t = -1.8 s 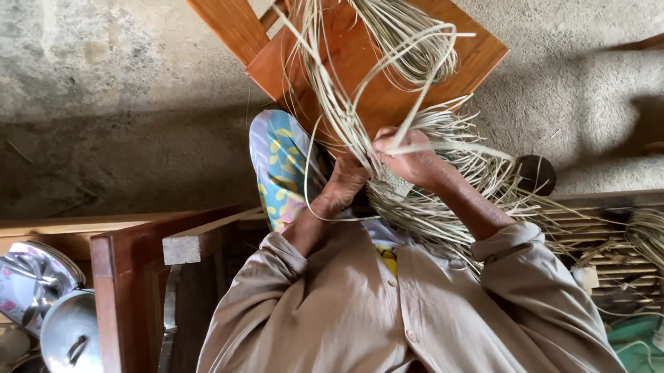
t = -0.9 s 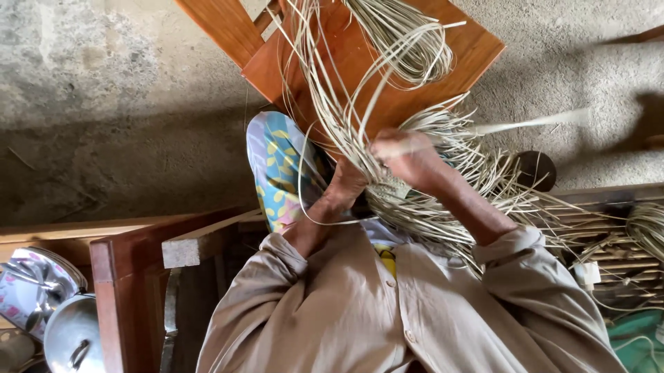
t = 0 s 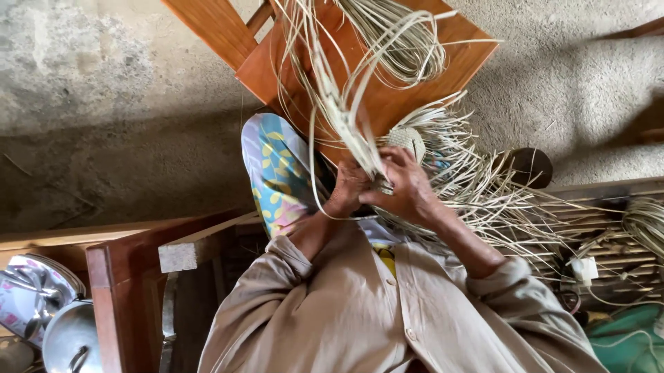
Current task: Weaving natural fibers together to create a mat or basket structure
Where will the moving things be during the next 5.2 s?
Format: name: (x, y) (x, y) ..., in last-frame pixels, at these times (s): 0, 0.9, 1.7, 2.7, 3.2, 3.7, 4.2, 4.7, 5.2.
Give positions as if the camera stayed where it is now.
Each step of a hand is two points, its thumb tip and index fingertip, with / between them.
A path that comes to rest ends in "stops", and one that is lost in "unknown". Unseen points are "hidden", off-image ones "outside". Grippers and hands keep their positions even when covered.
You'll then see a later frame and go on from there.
partly woven straw basket with loose fiber ends: (407, 161) (404, 168) (399, 173) (400, 170) (414, 160) (421, 151) (417, 145) (415, 158) (420, 166)
left hand: (376, 169)/(378, 165) (382, 162)/(375, 137) (257, 94)/(262, 101) (289, 81)/(284, 95) (392, 176)/(386, 162) (407, 170)/(398, 161) (404, 164)/(395, 155) (401, 165)/(395, 160) (405, 174)/(398, 155)
right hand: (358, 200)/(372, 167) (407, 230)/(388, 236) (408, 216)/(416, 220) (386, 223)/(399, 222) (397, 201)/(401, 197) (401, 171)/(401, 154) (396, 165)/(395, 150) (342, 175)/(345, 172) (317, 204)/(311, 201)

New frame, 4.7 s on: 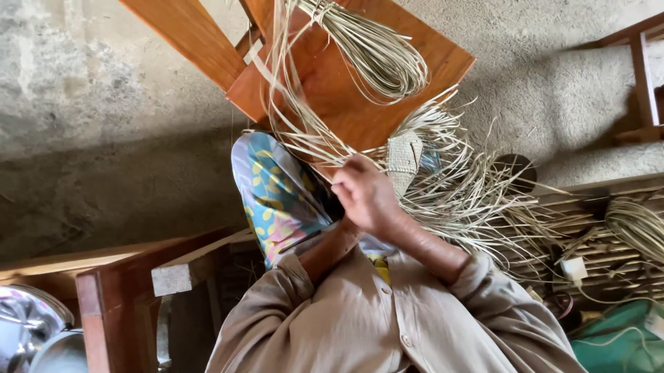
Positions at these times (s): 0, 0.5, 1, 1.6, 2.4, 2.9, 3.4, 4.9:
partly woven straw basket with loose fiber ends: (405, 168) (410, 175) (406, 188) (410, 177) (409, 178) (409, 178) (413, 174) (409, 169)
left hand: (391, 175)/(385, 170) (395, 183)/(387, 165) (402, 185)/(388, 165) (377, 165)/(377, 186) (366, 181)/(366, 174) (375, 185)/(366, 179) (380, 185)/(368, 184) (376, 182)/(376, 178)
right hand: (334, 187)/(337, 184) (310, 216)/(304, 214) (391, 166)/(391, 166) (408, 185)/(409, 201) (391, 188)/(403, 210) (390, 189)/(392, 210) (391, 185)/(392, 205) (378, 169)/(378, 166)

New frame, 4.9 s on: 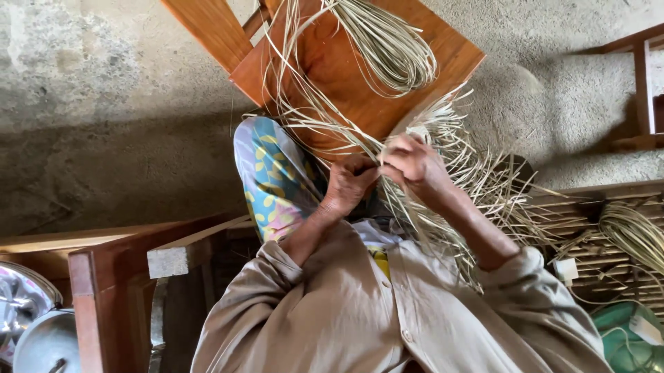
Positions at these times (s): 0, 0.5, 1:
right hand: (382, 159)/(382, 156) (372, 172)/(380, 168) (379, 174)/(377, 165)

